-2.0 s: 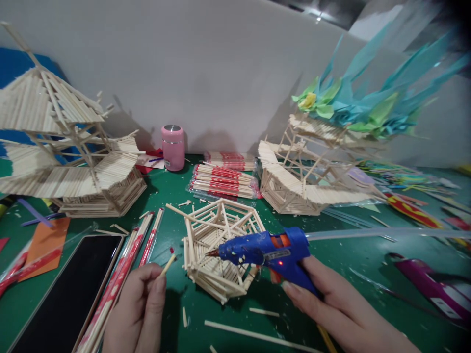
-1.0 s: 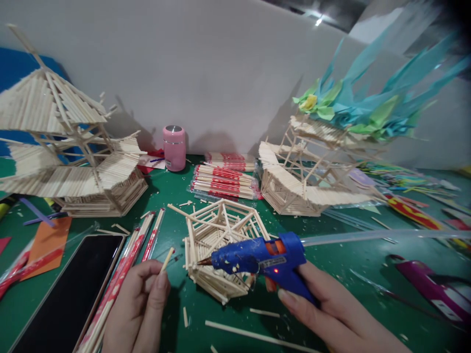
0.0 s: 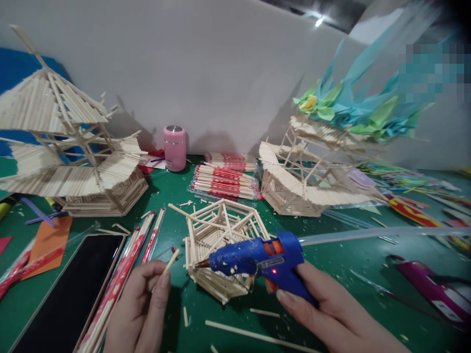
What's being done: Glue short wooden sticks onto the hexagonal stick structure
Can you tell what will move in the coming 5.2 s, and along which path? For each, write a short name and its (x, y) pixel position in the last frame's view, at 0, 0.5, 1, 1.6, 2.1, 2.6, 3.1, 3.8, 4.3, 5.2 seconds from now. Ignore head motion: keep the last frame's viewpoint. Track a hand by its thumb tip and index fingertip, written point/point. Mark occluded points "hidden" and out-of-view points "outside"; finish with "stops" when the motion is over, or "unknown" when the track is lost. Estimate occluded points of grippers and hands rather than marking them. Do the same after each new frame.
blue hot glue gun: (266, 259) (266, 259) (265, 260) (269, 254) (307, 241) (309, 253) (311, 262) stops
short wooden stick: (167, 267) (167, 268) (168, 267) (168, 268) (168, 273) (165, 271) (177, 274) (190, 267) stops
left hand: (171, 274)/(168, 269) (167, 276)/(167, 271) (168, 275)/(170, 268) (169, 277)/(167, 271) (169, 278)/(168, 269) (168, 275)/(164, 265) (178, 280)/(176, 271) (188, 287)/(190, 274) stops
right hand: (276, 284)/(263, 276) (277, 287)/(263, 275) (279, 287)/(263, 273) (281, 283)/(269, 256) (309, 266)/(298, 266) unknown

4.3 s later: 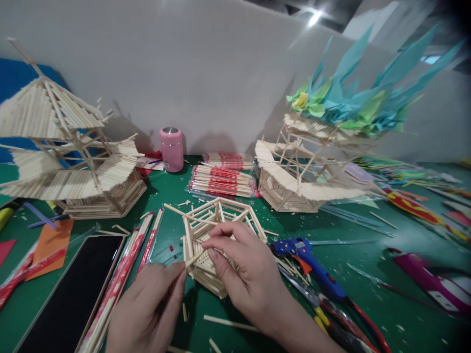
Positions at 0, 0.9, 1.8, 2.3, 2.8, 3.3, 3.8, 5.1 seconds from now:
right hand: (212, 251)/(200, 248) (215, 252)/(200, 248) (213, 266)/(190, 261) (212, 266)/(189, 261) (216, 260)/(197, 255) (213, 266)/(191, 262) stops

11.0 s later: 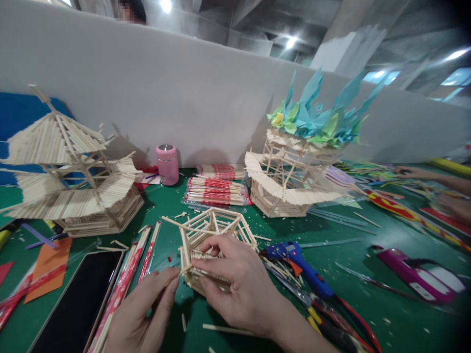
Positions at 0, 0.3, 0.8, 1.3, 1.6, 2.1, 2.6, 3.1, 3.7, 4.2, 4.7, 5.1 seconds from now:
left hand: (176, 288)/(182, 275) (176, 287)/(181, 273) (177, 286)/(182, 274) (180, 284)/(179, 265) (178, 283)/(183, 271) (177, 287)/(183, 273) (179, 285)/(184, 273) (178, 284)/(177, 266) (180, 284)/(185, 271) (180, 283)/(186, 272) (180, 281)/(183, 269) (183, 283)/(188, 271)
right hand: (206, 277)/(187, 269) (206, 277)/(187, 269) (205, 278)/(187, 269) (205, 276)/(187, 266) (205, 277)/(188, 268) (206, 277)/(188, 268) (205, 275)/(187, 268) (204, 276)/(186, 267) (206, 280)/(188, 271) (208, 280)/(188, 257) (207, 278)/(188, 269) (205, 278)/(187, 271)

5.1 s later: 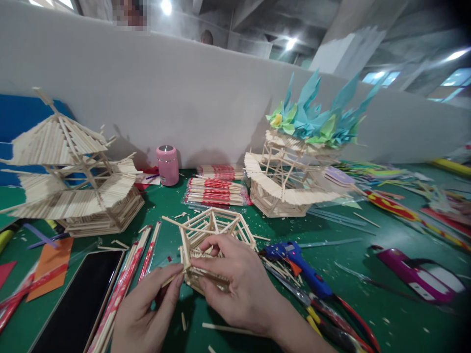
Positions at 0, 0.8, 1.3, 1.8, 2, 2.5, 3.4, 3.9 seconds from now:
left hand: (182, 281)/(187, 269) (181, 280)/(186, 268) (182, 281)/(189, 271) (181, 281)/(186, 270) (181, 281)/(187, 271) (180, 281)/(186, 270) (182, 280)/(184, 266) (151, 324)/(147, 320)
right hand: (205, 276)/(187, 269) (204, 277)/(186, 268) (205, 276)/(186, 266) (204, 277)/(186, 268) (204, 278)/(185, 270) (206, 280)/(188, 265) (204, 278)/(186, 270) (256, 278)/(262, 282)

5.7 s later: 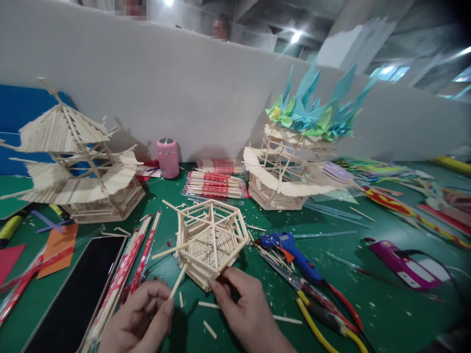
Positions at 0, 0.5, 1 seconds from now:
short wooden stick: hidden (169, 280) (172, 269)
right hand: (214, 280)/(214, 295) (194, 299)/(187, 299) (220, 266)/(208, 268)

